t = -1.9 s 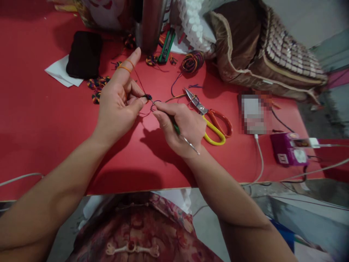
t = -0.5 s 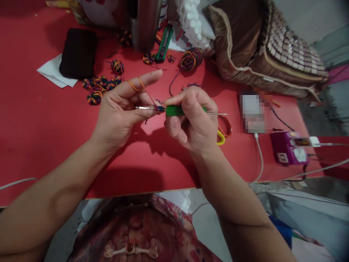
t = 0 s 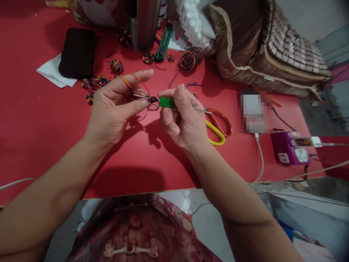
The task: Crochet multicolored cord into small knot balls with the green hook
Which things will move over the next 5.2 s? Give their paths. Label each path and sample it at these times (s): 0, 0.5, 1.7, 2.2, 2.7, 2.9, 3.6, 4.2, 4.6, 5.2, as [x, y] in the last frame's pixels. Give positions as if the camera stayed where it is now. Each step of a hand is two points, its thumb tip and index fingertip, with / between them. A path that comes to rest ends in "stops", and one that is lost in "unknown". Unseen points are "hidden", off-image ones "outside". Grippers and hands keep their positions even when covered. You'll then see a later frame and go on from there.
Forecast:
green-handled crochet hook: [177, 104] [173, 103] [174, 113] [179, 103] [177, 108] [178, 106] [176, 114] [185, 110] [191, 110] [198, 109]
multicolored cord knot piece: [154, 100] [150, 102] [151, 106] [155, 100] [154, 104] [155, 102] [153, 101] [148, 98] [147, 100] [148, 105]
left hand: [158, 103]/[150, 73] [152, 106]/[143, 69] [158, 105]/[147, 65] [162, 108]/[148, 70] [160, 104]/[148, 67] [165, 104]/[148, 72] [158, 101]/[142, 65] [156, 103]/[143, 72] [157, 108]/[145, 72] [157, 111]/[151, 78]
right hand: [172, 79]/[161, 97] [171, 76]/[158, 99] [166, 95]/[153, 106] [190, 82]/[164, 93] [175, 91]/[162, 99] [178, 87]/[162, 102] [176, 104]/[161, 99] [183, 92]/[167, 101] [189, 88]/[169, 102] [194, 84]/[174, 100]

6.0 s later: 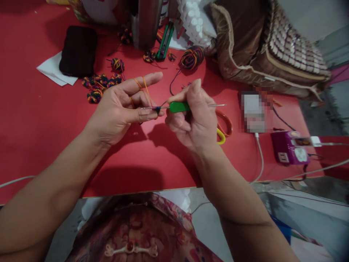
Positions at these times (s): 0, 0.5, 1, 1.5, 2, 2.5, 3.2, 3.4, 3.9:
green-handled crochet hook: [187, 106] [179, 101] [174, 102] [172, 104] [174, 105] [176, 101] [174, 101] [170, 106] [174, 104]
multicolored cord knot piece: [156, 111] [158, 95] [151, 97] stops
left hand: [167, 115]/[162, 80] [164, 103]/[150, 70] [159, 97]/[144, 72] [153, 94]/[133, 60] [162, 98]/[143, 62] [158, 98]/[142, 70] [160, 101]/[139, 62] [163, 106]/[143, 60] [159, 108]/[148, 72]
right hand: [205, 72]/[169, 100] [193, 61]/[165, 89] [165, 90]/[159, 93] [161, 97]/[151, 94] [167, 95]/[153, 93] [175, 86]/[158, 93] [171, 86]/[156, 94] [161, 96]/[152, 95] [170, 94]/[159, 88]

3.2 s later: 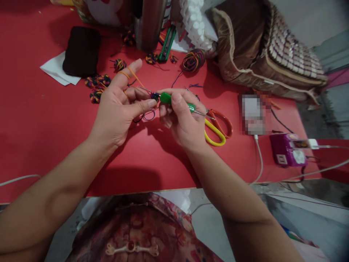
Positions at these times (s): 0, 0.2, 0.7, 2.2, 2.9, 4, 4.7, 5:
green-handled crochet hook: [177, 103] [172, 107] [177, 106] [193, 102] [181, 112] [173, 127] [180, 119] [189, 111]
multicolored cord knot piece: [155, 97] [154, 98] [153, 99] [153, 116] [148, 105] [146, 97] [147, 102] [149, 106]
left hand: [163, 102]/[143, 63] [166, 107]/[147, 62] [163, 109]/[152, 74] [154, 123]/[159, 91] [156, 111]/[146, 86] [163, 99]/[148, 55] [163, 105]/[152, 65] [153, 111]/[163, 71]
right hand: [174, 88]/[159, 95] [165, 97]/[155, 97] [174, 95]/[163, 90] [193, 83]/[171, 103] [171, 106]/[155, 106] [157, 118]/[141, 103] [165, 114]/[149, 109] [178, 103]/[162, 104]

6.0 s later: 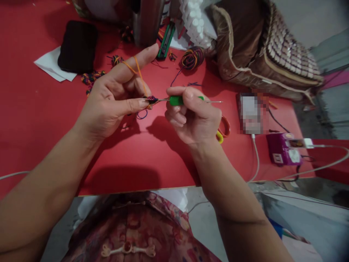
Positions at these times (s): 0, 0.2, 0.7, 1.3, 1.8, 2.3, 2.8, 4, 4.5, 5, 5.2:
green-handled crochet hook: [186, 100] [183, 103] [184, 99] [180, 106] [176, 97] [181, 101] [175, 96] [170, 100] [173, 95] [170, 97] [167, 104]
multicolored cord knot piece: [152, 100] [153, 102] [154, 94] [153, 100] [154, 92] [155, 94] [154, 90] [148, 95] [152, 90] [149, 93] [149, 94]
left hand: [155, 104]/[159, 51] [157, 106]/[156, 57] [157, 101]/[148, 52] [157, 97]/[145, 45] [157, 98]/[143, 52] [164, 97]/[150, 48] [156, 95]/[139, 47] [150, 91]/[132, 52] [155, 93]/[136, 52] [155, 95]/[134, 56] [154, 98]/[135, 65]
right hand: [179, 82]/[171, 89] [174, 89]/[166, 93] [179, 86]/[170, 80] [171, 96]/[161, 90] [172, 78]/[158, 81] [171, 94]/[164, 81] [176, 82]/[162, 78] [166, 89]/[157, 89] [171, 79]/[159, 79] [169, 82]/[156, 81] [158, 94]/[147, 87]

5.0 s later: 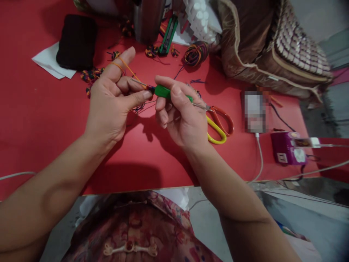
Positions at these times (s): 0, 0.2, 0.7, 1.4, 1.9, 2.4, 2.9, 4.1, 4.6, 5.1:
green-handled crochet hook: [173, 95] [170, 102] [173, 104] [181, 100] [189, 99] [197, 99] [202, 99] [183, 96] [180, 95] [180, 106]
multicolored cord knot piece: [151, 91] [151, 92] [151, 90] [147, 87] [147, 88] [148, 93] [150, 99] [153, 88] [152, 89] [156, 97]
left hand: [157, 93]/[135, 52] [156, 96]/[136, 62] [154, 95]/[141, 61] [148, 92]/[136, 60] [147, 94]/[138, 60] [151, 99]/[144, 63] [150, 105]/[149, 70] [160, 94]/[144, 54] [161, 97]/[143, 59] [162, 101]/[147, 63]
right hand: [172, 79]/[158, 78] [160, 92]/[149, 85] [161, 98]/[152, 82] [174, 89]/[164, 80] [180, 89]/[166, 84] [188, 84]/[176, 86] [195, 81]/[181, 86] [185, 77]/[165, 80] [183, 80]/[168, 78] [167, 93]/[156, 93]

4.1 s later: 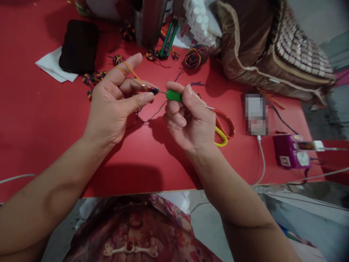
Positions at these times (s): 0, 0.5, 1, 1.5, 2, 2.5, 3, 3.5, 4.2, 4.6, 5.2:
green-handled crochet hook: [183, 99] [180, 99] [180, 110] [183, 106] [186, 107] [185, 106] [179, 112] [179, 111] [183, 103] [183, 102] [182, 105]
multicolored cord knot piece: [153, 91] [152, 93] [156, 101] [156, 100] [158, 100] [158, 100] [156, 98] [154, 96] stops
left hand: [160, 97]/[145, 58] [161, 100]/[144, 63] [163, 105]/[148, 67] [160, 105]/[147, 70] [160, 104]/[149, 70] [160, 105]/[148, 65] [159, 100]/[129, 47] [162, 100]/[125, 40] [160, 100]/[129, 42] [159, 101]/[132, 44] [157, 100]/[130, 45]
right hand: [185, 80]/[165, 84] [183, 84]/[168, 82] [166, 97]/[156, 97] [188, 88]/[159, 98] [168, 96]/[161, 97] [170, 94]/[155, 97] [163, 103]/[151, 92] [165, 102]/[153, 96] [170, 90]/[158, 91] [169, 89]/[157, 91] [169, 98]/[161, 89]

